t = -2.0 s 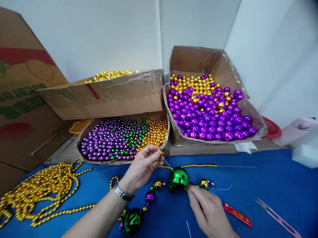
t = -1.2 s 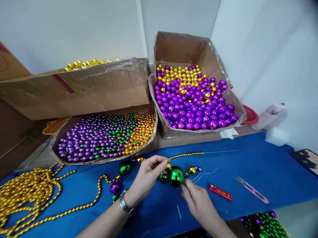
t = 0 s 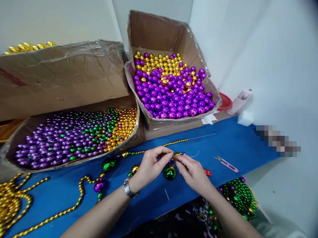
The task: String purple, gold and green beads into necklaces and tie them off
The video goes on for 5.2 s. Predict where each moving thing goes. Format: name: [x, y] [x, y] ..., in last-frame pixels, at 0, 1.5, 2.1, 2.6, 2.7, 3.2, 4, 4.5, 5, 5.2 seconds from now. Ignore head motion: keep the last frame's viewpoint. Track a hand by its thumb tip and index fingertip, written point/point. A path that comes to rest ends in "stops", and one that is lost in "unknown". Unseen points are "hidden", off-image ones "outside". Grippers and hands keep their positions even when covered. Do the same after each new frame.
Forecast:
long beading needle: [175, 157] [237, 103] [185, 119] [170, 127] [170, 128] [170, 131] [173, 123] [171, 124] [170, 127] [166, 128]
purple, gold and green necklace strand: [117, 161] [125, 160] [128, 166] stops
medium purple bead: hidden hidden hidden [159, 107] [159, 109] [159, 110] [179, 132] [176, 134] [176, 136] [172, 137]
left hand: [173, 154]/[175, 155] [170, 143]/[166, 138] [168, 96]/[169, 95] [155, 104]/[158, 101] [154, 104]/[158, 102] [159, 110]/[158, 105] [138, 105]/[139, 102] [129, 125]/[128, 125] [116, 123]/[115, 124] [113, 131]/[112, 130]
right hand: [177, 163]/[171, 159] [229, 119]/[223, 117] [193, 135]/[185, 134] [183, 145]/[177, 142] [183, 146]/[176, 142] [182, 148]/[175, 145] [184, 143]/[179, 140] [182, 144]/[177, 142] [181, 149]/[177, 145] [178, 148]/[174, 146]

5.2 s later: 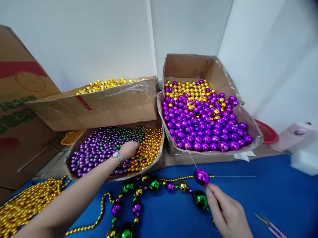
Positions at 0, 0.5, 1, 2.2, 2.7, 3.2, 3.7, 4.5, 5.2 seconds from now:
long beading needle: [194, 163] [188, 165] [177, 169] hidden [210, 151] [202, 152] [208, 163] [202, 171] [204, 178]
medium purple bead: [201, 177] [199, 182] [190, 184] hidden [238, 156] [230, 164] [230, 168] [220, 178] [208, 188]
small green bead: hidden hidden [161, 149] hidden [212, 155] [205, 157] [204, 158] [199, 167] [204, 177]
medium gold bead: hidden hidden hidden [201, 99] [216, 113] [218, 132] [233, 143] [212, 158] [200, 169]
left hand: [140, 150]/[139, 148] [143, 152]/[142, 150] [160, 149]/[163, 148] [199, 104]/[198, 101] [205, 121]/[206, 115] [199, 140]/[200, 132] [204, 151]/[207, 143] [197, 161]/[195, 148] [166, 151]/[168, 144]
right hand: [209, 195]/[203, 189] [204, 197]/[198, 191] [196, 197]/[190, 199] unknown

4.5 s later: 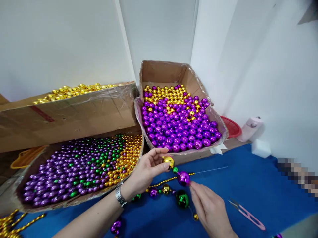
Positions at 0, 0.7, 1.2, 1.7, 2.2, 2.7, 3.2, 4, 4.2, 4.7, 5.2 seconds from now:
long beading needle: [178, 173] [181, 180] [173, 180] [157, 175] [160, 177] [165, 184] [178, 193] hidden hidden hidden [228, 128]
purple, gold and green necklace strand: [136, 197] [136, 197] [136, 197] [136, 197] [136, 197] [136, 197] [136, 197] [134, 200] [128, 207] [123, 214] [116, 225]
medium purple bead: [184, 179] [171, 192] [166, 194] [159, 193] [164, 194] [169, 197] [179, 221] stops
small green bead: [175, 170] [182, 178] [174, 179] [165, 181] [167, 182] [169, 186] hidden hidden hidden [152, 219] [152, 219]
medium gold bead: [168, 163] [177, 170] [168, 171] [157, 174] [159, 175] [161, 180] [160, 211] stops
small lilac bead: hidden hidden hidden [141, 157] [145, 162] [154, 171] [168, 204] stops
left hand: [170, 165]/[169, 152] [141, 159]/[144, 152] [130, 153]/[130, 150] [136, 157]/[139, 157] [141, 161]/[146, 159] [150, 173]/[154, 170] [172, 191]/[174, 193] [187, 210]/[189, 196] [159, 231]/[161, 207] unknown
right hand: [195, 192]/[188, 185] [188, 193]/[186, 177] [186, 195]/[182, 179] [179, 196]/[175, 180] [182, 197]/[178, 181] [183, 203]/[178, 185] [197, 215]/[184, 194] unknown

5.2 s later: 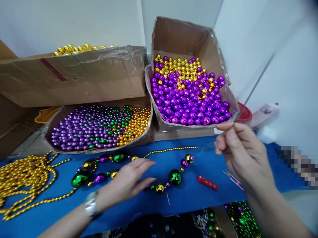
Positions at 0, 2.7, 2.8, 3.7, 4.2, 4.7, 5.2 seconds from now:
long beading needle: [254, 88] [197, 129] [194, 131] [140, 174] [139, 175] [144, 171] [148, 174]
purple, gold and green necklace strand: [127, 169] [107, 185] stops
large green bead: hidden hidden hidden [104, 175] [103, 170] [107, 165] [126, 170]
right hand: [228, 132]/[217, 127] [193, 146]/[189, 144] [191, 148]/[186, 146] [158, 190]/[151, 184] [161, 187]/[152, 182] [164, 184]/[157, 177] [159, 182]/[152, 178]

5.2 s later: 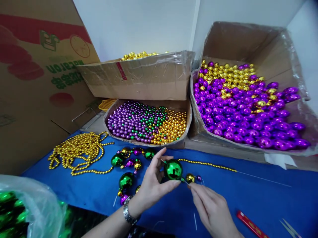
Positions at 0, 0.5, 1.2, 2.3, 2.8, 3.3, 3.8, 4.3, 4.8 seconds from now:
long beading needle: [183, 180] [188, 158] [192, 153] [206, 175] [217, 166] [227, 157] [219, 156] [207, 162] [208, 165]
large green bead: [173, 170] [197, 171] [199, 166] [203, 174] [203, 188] stops
small gold bead: hidden hidden [179, 135] [197, 162] [202, 181] [206, 201] stops
medium purple bead: hidden hidden hidden hidden hidden hidden [219, 125] [201, 135] [205, 145]
left hand: [180, 183]/[168, 150] [167, 132]/[169, 132] [180, 133]/[183, 132] [203, 160]/[200, 155] [224, 165]/[223, 166] [215, 120]/[219, 120] [217, 120]/[220, 118] [199, 129]/[202, 131] [205, 141]/[206, 138]
right hand: [195, 194]/[187, 187] [209, 191]/[202, 184] [212, 185]/[204, 182] [214, 190]/[210, 187] [220, 184]/[213, 172] [231, 177]/[217, 174] [231, 184]/[219, 179] [221, 189]/[211, 183] [220, 187]/[209, 180]

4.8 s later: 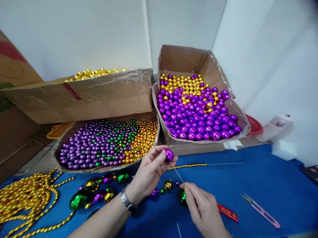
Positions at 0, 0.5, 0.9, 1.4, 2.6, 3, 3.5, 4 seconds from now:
long beading needle: [177, 173] [173, 176] [170, 176] [168, 164] [160, 171] [182, 169] [211, 187] [230, 165]
medium purple bead: [168, 155] [160, 160] [157, 161] [176, 178] [171, 183] [189, 177] [206, 193] [212, 189]
small green bead: hidden hidden hidden hidden [147, 159] [176, 163] [208, 187] [217, 188]
left hand: [166, 153]/[168, 149] [160, 158]/[159, 154] [156, 160]/[156, 154] [135, 157]/[139, 152] [147, 160]/[149, 154] [175, 164]/[174, 159] [211, 183]/[213, 186] [219, 164]/[228, 170]
right hand: [188, 192]/[180, 188] [185, 193]/[178, 186] [184, 193]/[176, 187] [183, 193]/[179, 190] [180, 196]/[175, 198] [198, 187]/[192, 187] [214, 196]/[209, 191] [226, 184]/[217, 175]

